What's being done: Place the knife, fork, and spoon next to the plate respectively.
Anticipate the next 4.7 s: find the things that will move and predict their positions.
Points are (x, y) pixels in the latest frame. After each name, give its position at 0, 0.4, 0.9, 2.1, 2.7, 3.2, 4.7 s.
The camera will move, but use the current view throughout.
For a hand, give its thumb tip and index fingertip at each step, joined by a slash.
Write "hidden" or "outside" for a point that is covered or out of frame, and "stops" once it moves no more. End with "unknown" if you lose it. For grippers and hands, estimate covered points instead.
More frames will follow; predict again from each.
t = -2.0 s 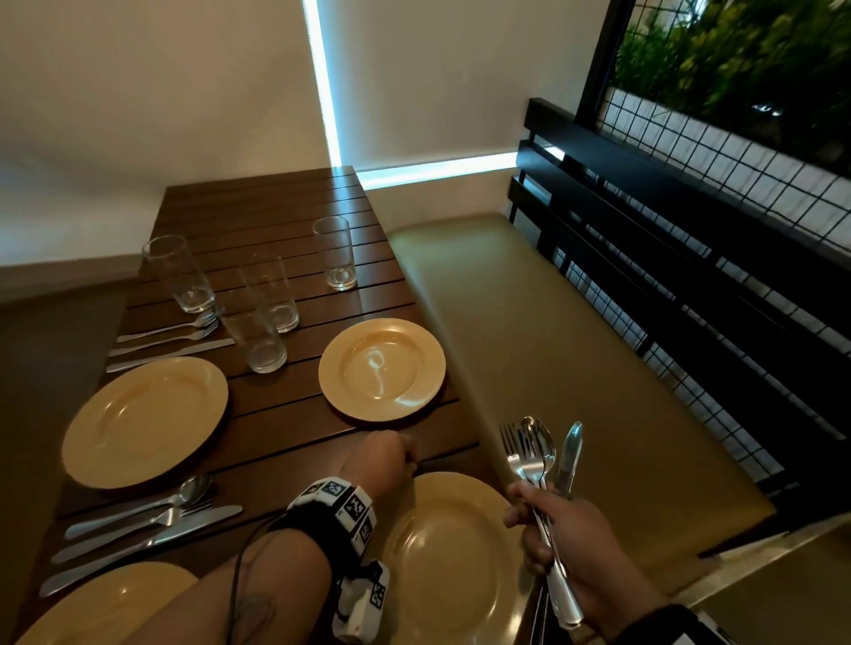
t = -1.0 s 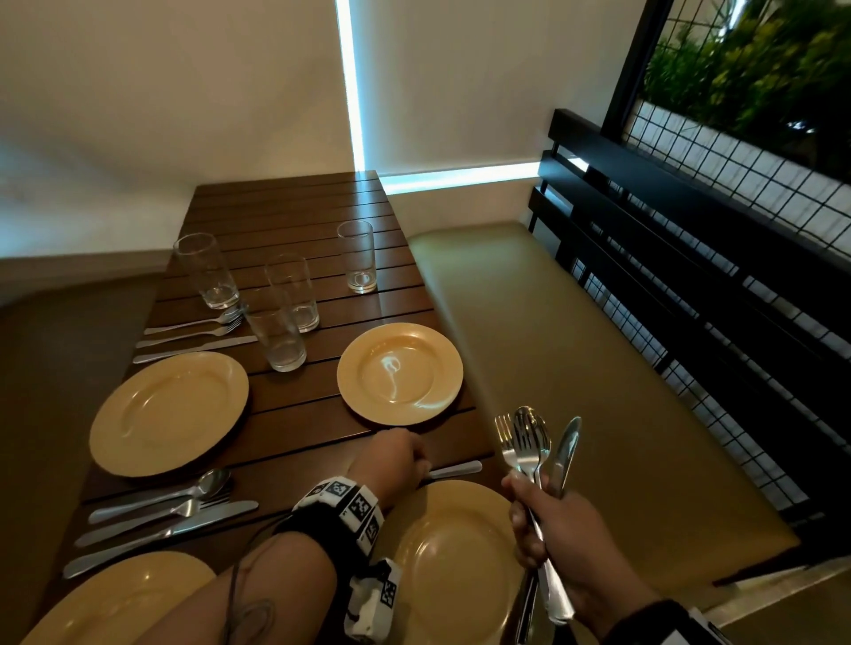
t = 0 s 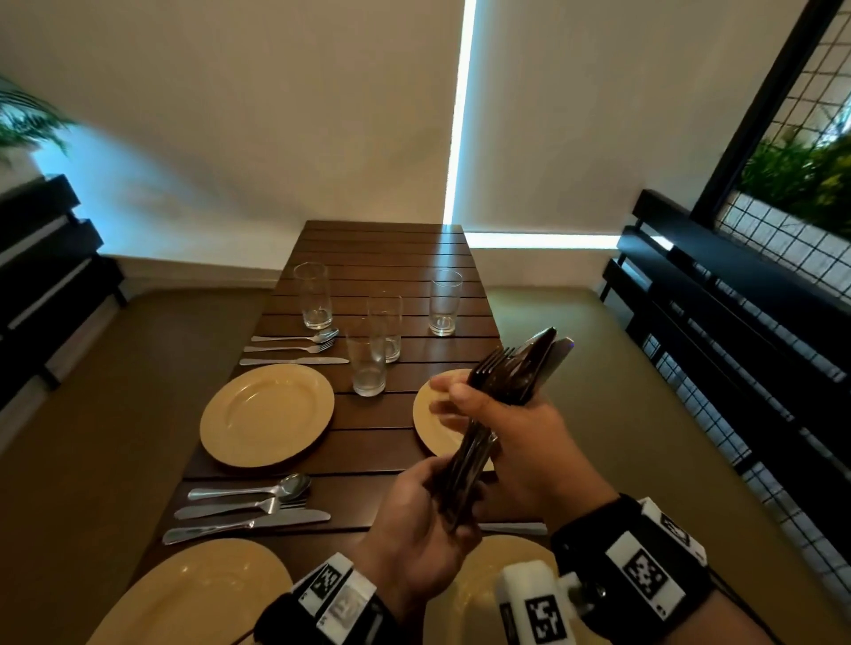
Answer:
silver fork: (476, 419) (468, 421) (486, 491) (484, 479) (502, 502) (502, 503) hidden
silver table knife: (503, 406) (511, 421) (528, 521) (590, 546) (617, 561) (614, 557) (538, 531)
silver spoon: (492, 412) (494, 428) (511, 533) (573, 564) (600, 585) (596, 581) (548, 587)
silver table knife: (512, 406) (523, 432) (536, 529) (600, 548) (630, 577) (626, 573) (557, 554)
left hand: (459, 458)/(489, 470) (457, 459)/(493, 475) (474, 460)/(478, 473) (468, 471)/(479, 469) (478, 500)/(480, 504) (474, 502)/(481, 504) (530, 554)/(556, 549)
right hand: (455, 392)/(448, 386) (476, 417)/(455, 429) (492, 503)/(477, 523) (559, 524)/(534, 535) (583, 548)/(561, 561) (579, 543)/(557, 556) (520, 554)/(517, 576)

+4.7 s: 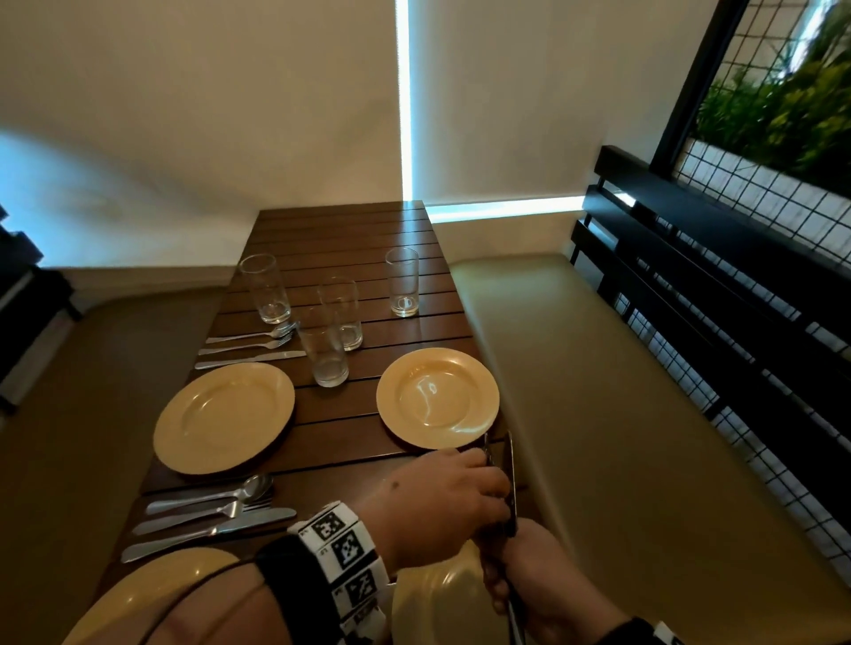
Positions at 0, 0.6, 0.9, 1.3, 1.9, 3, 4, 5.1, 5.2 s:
silver table knife: (493, 505) (438, 459) (426, 427) (401, 448) (429, 466) (433, 471) stops
silver spoon: (505, 559) (474, 550) (483, 539) (530, 548) (554, 569) (551, 569) (542, 558) (468, 595) (461, 584)
silver table knife: (513, 525) (489, 541) (500, 532) (550, 538) (574, 554) (566, 557) (561, 548) (501, 589) (496, 558)
left hand: (486, 529)/(512, 520) (430, 496)/(461, 490) (429, 454)/(462, 452) (429, 446)/(432, 441) (446, 461)/(449, 459) (442, 466)/(446, 468) (476, 449)/(469, 458) (415, 558)/(455, 571) (412, 539)/(445, 551)
right hand: (478, 529)/(475, 552) (447, 550)/(444, 576) (460, 539)/(459, 562) (509, 537)/(506, 558) (532, 552)/(528, 574) (525, 553)/(519, 574) (520, 541)/(510, 565) (464, 606)/(470, 614) unknown

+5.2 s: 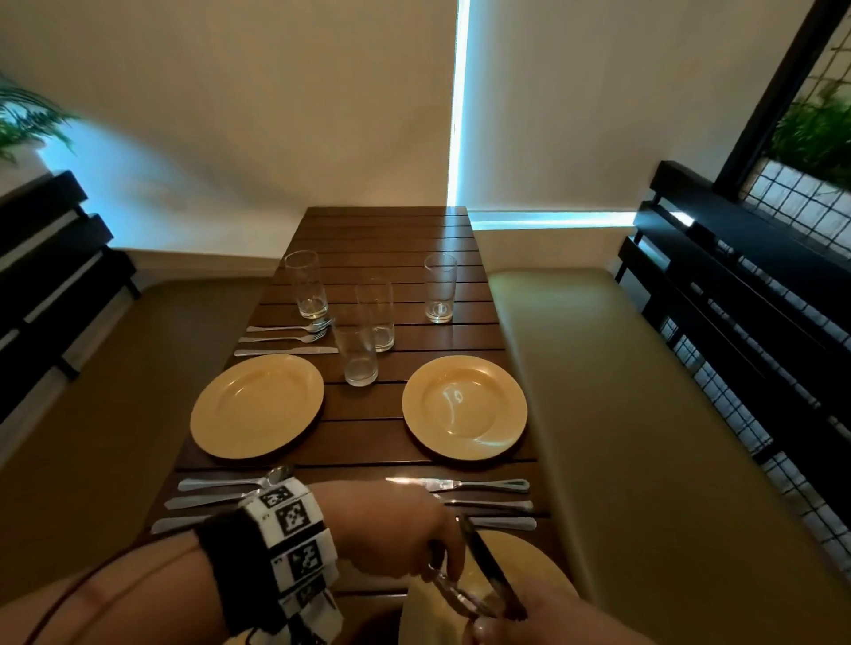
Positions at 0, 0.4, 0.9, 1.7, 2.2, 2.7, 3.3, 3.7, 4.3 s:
silver spoon: (472, 605) (443, 403) hidden hidden hidden (457, 356) stops
silver fork with patterned handle: hidden (475, 465) hidden hidden hidden (504, 418) (392, 390) (398, 393) hidden
silver table knife: (512, 586) (505, 466) hidden hidden hidden (531, 423) (444, 414) (450, 407) hidden
left hand: (426, 554)/(459, 572) (425, 371)/(431, 371) unknown

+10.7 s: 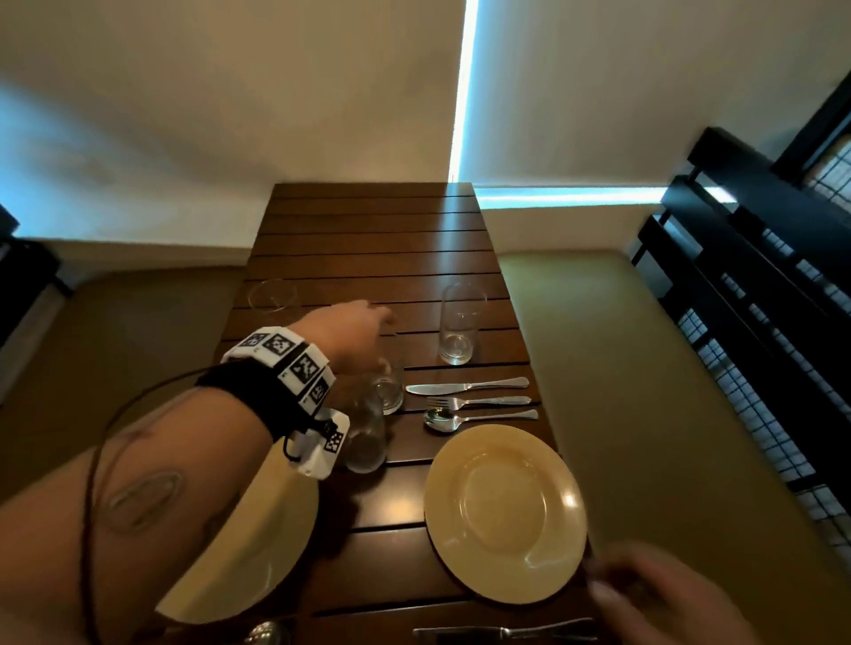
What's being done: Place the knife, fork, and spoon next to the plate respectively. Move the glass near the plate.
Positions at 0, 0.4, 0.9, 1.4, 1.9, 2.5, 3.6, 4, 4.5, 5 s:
clear drinking glass: (382, 372) (381, 366) (347, 364) (280, 632) outside outside outside stops
clear drinking glass: (360, 428) (361, 432) (361, 437) (412, 643) outside outside outside outside stops
clear drinking glass: (275, 301) (275, 301) (275, 301) (275, 301) (275, 301) (275, 301) (275, 301) (275, 301) (275, 301) (287, 325)
left hand: (387, 368)/(393, 319) (385, 383)/(392, 332) (360, 375)/(338, 329) outside/(260, 556) outside outside outside unknown
right hand: (558, 584)/(554, 535) (309, 483)/(340, 402) (336, 454)/(360, 396) outside/(416, 612) outside outside outside unknown

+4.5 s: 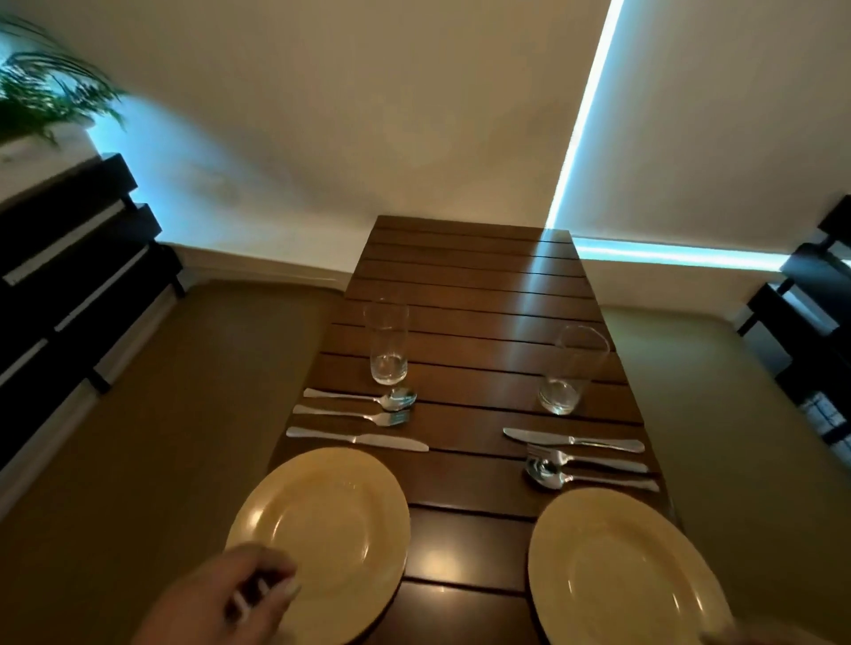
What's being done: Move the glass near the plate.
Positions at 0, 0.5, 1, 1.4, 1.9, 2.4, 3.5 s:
clear drinking glass: (388, 342) (390, 344) (404, 329) (430, 461) (420, 637) outside (436, 621)
clear drinking glass: (570, 370) (567, 368) (575, 352) (530, 421) (493, 598) (501, 602) (518, 635)

